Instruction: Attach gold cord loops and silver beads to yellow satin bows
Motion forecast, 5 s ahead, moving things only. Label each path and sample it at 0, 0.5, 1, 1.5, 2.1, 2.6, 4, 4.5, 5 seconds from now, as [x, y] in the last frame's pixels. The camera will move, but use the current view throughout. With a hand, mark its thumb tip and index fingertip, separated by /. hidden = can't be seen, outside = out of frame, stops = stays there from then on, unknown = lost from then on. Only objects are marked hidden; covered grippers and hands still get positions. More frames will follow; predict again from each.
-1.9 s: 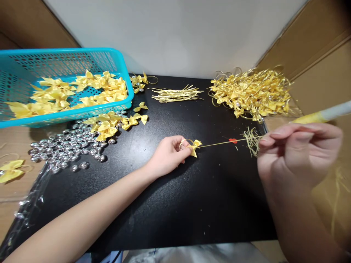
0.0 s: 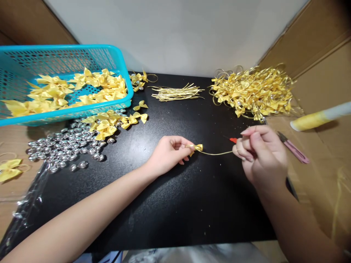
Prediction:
yellow satin bow with gold loop and bead: [197, 148] [196, 149] [198, 149] [195, 148] [195, 150] [197, 150] [196, 152] [196, 144] [201, 136]
needle with yellow thread: [220, 153] [203, 161] [205, 162] [215, 149] [222, 142] [233, 146] [235, 148] [227, 145] [209, 127]
left hand: [195, 150]/[195, 151] [195, 151]/[195, 151] [195, 150]/[196, 146] [192, 147]/[194, 144] [192, 150]/[192, 150] [194, 151]/[194, 151] [195, 154]/[194, 154] [189, 146]/[187, 135] [207, 135]/[198, 148]
right hand: [248, 133]/[242, 138] [199, 148]/[201, 151] [203, 145]/[204, 151] [226, 138]/[224, 138] [254, 129]/[253, 125] [266, 139]/[268, 135] [273, 142]/[278, 143] [256, 149]/[254, 151] [223, 118]/[220, 117]

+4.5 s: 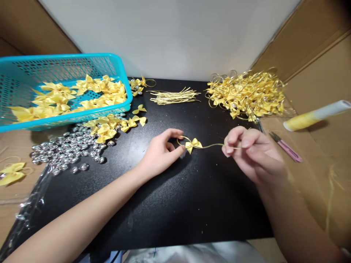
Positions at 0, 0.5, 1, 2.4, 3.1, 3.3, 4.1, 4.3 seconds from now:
yellow satin bow with gold loop and bead: [192, 145] [197, 137] [181, 125] [184, 153] hidden hidden [194, 143] [196, 144]
needle with yellow thread: [219, 145] [202, 129] hidden [189, 137] [190, 138] [190, 138] [195, 137] [192, 142]
left hand: [186, 147]/[184, 137] [202, 137]/[194, 149] [189, 129]/[193, 132] [191, 144]/[194, 149] [193, 147]/[197, 151] [194, 147]/[198, 149] [190, 148]/[197, 144] [187, 143]/[190, 145]
right hand: [245, 148]/[244, 150] [214, 120]/[212, 119] [189, 141]/[185, 144] [190, 135]/[182, 135] [192, 141]/[186, 143] [192, 141]/[186, 143] [202, 137]/[201, 141] [203, 139]/[202, 144]

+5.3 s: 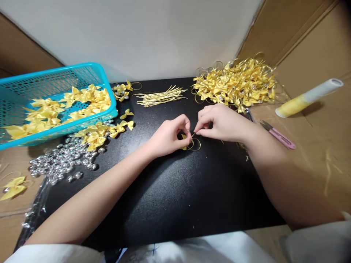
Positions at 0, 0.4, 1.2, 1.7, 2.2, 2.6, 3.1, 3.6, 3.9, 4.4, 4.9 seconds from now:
yellow satin bow with gold loop and bead: [187, 140] [188, 141] [188, 142] [186, 142] [186, 144] [184, 144] [185, 146] [186, 145] [185, 144] [184, 145] [181, 145]
needle with yellow thread: [193, 135] [195, 135] [190, 136] [196, 134] [187, 138] [188, 139] [188, 140] [189, 141] [190, 142] [191, 143] [191, 145]
left hand: [191, 139]/[189, 133] [187, 140]/[186, 135] [186, 143]/[185, 139] [183, 143]/[181, 139] [184, 143]/[180, 140] [183, 141]/[185, 139] [189, 144]/[186, 135] [187, 146]/[188, 140] [184, 146]/[184, 144] [182, 145]/[180, 143] [182, 144]/[180, 141]
right hand: [198, 132]/[195, 134] [203, 131]/[201, 135] [197, 133]/[190, 134] [206, 129]/[202, 130] [190, 139]/[191, 144] [191, 139]/[192, 145] [191, 138]/[192, 143] [192, 139]/[194, 145] [195, 137]/[197, 143] [200, 141]/[202, 144] [187, 144]/[190, 151]

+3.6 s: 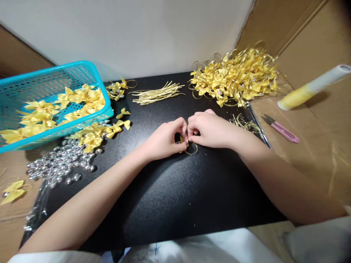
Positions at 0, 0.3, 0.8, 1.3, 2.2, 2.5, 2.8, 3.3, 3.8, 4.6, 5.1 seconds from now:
yellow satin bow with gold loop and bead: [184, 142] [183, 142] [182, 143] [179, 142] [181, 143] [178, 144] [181, 143] [179, 146] stops
needle with yellow thread: [188, 139] [189, 139] [190, 140] [189, 143] [188, 147] [187, 147] [186, 147] [193, 128] stops
pink thread snips: [281, 129] [281, 129] [281, 129] [281, 129] [281, 129] [281, 129] [281, 129] [281, 129] [282, 129] [199, 151] [197, 151]
left hand: [185, 144]/[186, 137] [182, 144]/[182, 141] [180, 143]/[177, 141] [180, 142]/[178, 139] [178, 145]/[176, 141] [179, 145]/[177, 142] [179, 143]/[175, 141] [177, 146]/[180, 148] [181, 151]/[188, 151] [181, 151]/[190, 146] [180, 150]/[190, 146]
right hand: [191, 136]/[192, 142] [194, 135]/[196, 140] [199, 138]/[201, 142] [186, 141]/[189, 148] [192, 149]/[201, 154] [192, 155]/[204, 156] [191, 157]/[203, 158] [224, 105]/[225, 110] [281, 131]/[286, 136] [203, 152]/[205, 156] [198, 151]/[204, 158]

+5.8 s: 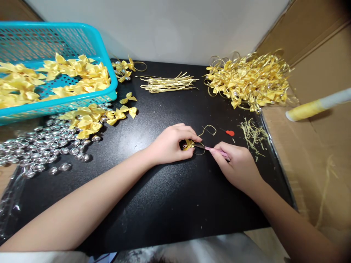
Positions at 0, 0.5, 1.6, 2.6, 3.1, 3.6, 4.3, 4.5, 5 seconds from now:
yellow satin bow with gold loop and bead: [189, 145] [189, 145] [194, 139] [193, 147] [192, 149] [192, 147] [198, 145] [196, 145] [193, 145]
pink thread snips: [212, 150] [250, 142] [286, 141] stops
left hand: [192, 148]/[203, 144] [198, 150]/[205, 137] [190, 131]/[184, 121] [190, 154]/[186, 162] [189, 148]/[184, 163] [187, 147]/[184, 158] [185, 154]/[192, 149] [186, 151]/[191, 149] [189, 148]/[187, 151]
right hand: [211, 149]/[213, 158] [252, 144]/[246, 143] [197, 133]/[196, 146] [199, 146]/[197, 152] [194, 151]/[197, 162] [197, 147]/[200, 158] [200, 146]/[202, 159] stops

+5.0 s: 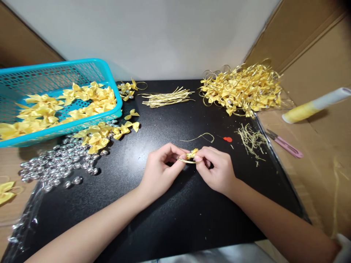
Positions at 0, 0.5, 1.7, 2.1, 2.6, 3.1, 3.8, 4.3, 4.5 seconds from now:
yellow satin bow with gold loop and bead: [192, 154] [193, 154] [191, 154] [189, 156] [193, 159] [193, 162] [197, 170] [197, 161] [196, 161]
pink thread snips: [285, 144] [285, 144] [285, 144] [285, 144] [285, 144] [285, 144] [285, 144] [293, 137] [251, 154]
left hand: [188, 157]/[186, 160] [188, 159]/[190, 157] [189, 157]/[188, 151] [188, 152]/[187, 151] [193, 164]/[193, 159] [194, 168]/[197, 153] [193, 166]/[201, 168] [192, 161]/[198, 155] [198, 170]/[199, 155]
right hand: [199, 156]/[198, 167] [195, 157]/[196, 160] [202, 153]/[202, 156] [198, 153]/[197, 162] [200, 155]/[203, 167] [197, 164]/[198, 169] [278, 144]/[289, 139] [284, 142]/[286, 138] [249, 156]/[248, 150]

